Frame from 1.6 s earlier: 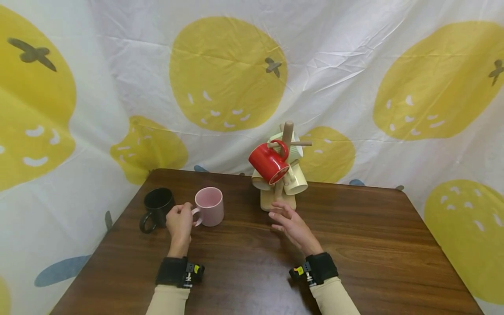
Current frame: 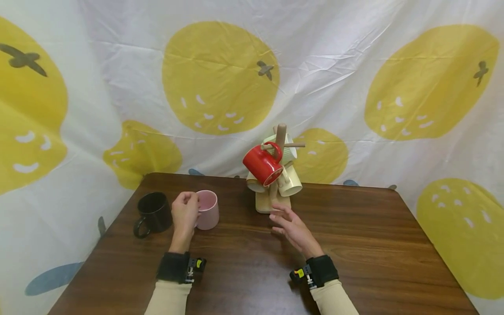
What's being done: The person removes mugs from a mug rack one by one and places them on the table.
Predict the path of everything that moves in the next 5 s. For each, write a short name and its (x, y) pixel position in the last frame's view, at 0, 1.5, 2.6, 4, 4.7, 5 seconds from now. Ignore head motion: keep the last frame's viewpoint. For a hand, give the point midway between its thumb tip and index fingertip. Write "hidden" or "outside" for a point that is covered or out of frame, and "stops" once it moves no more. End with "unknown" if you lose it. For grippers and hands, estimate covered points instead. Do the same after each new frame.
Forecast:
left hand: (198, 192) (234, 183) (252, 169) (258, 160) stops
right hand: (267, 207) (277, 209) (285, 210) (293, 213) stops

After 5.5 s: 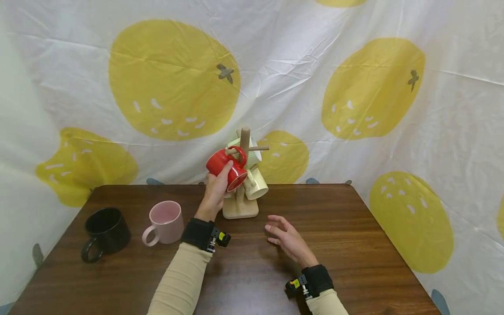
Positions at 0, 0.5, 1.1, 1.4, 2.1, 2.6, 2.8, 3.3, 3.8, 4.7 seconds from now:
red mug: (226, 170) (225, 170) (222, 170) (220, 171) (216, 175) (215, 179) (216, 182) (218, 190) (220, 194) (224, 202)
left hand: (223, 165) (222, 165) (218, 164) (217, 165) (214, 168) (213, 172) (212, 174) (214, 182) (217, 186) (220, 194)
right hand: (263, 217) (262, 216) (258, 216) (257, 216) (252, 216) (249, 212) (248, 208) (248, 201) (247, 194) (239, 191)

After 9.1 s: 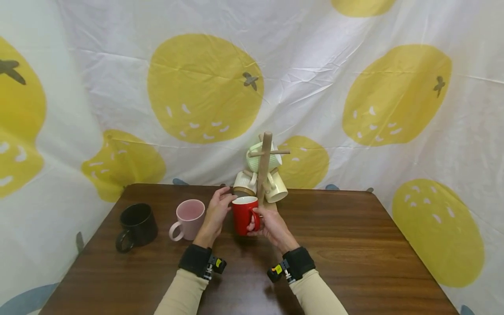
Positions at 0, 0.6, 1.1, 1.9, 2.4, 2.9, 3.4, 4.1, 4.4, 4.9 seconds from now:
right hand: (250, 208) (245, 209) (241, 210) (236, 216) (236, 224) (237, 229) (239, 228) (268, 190) (262, 182) (259, 184)

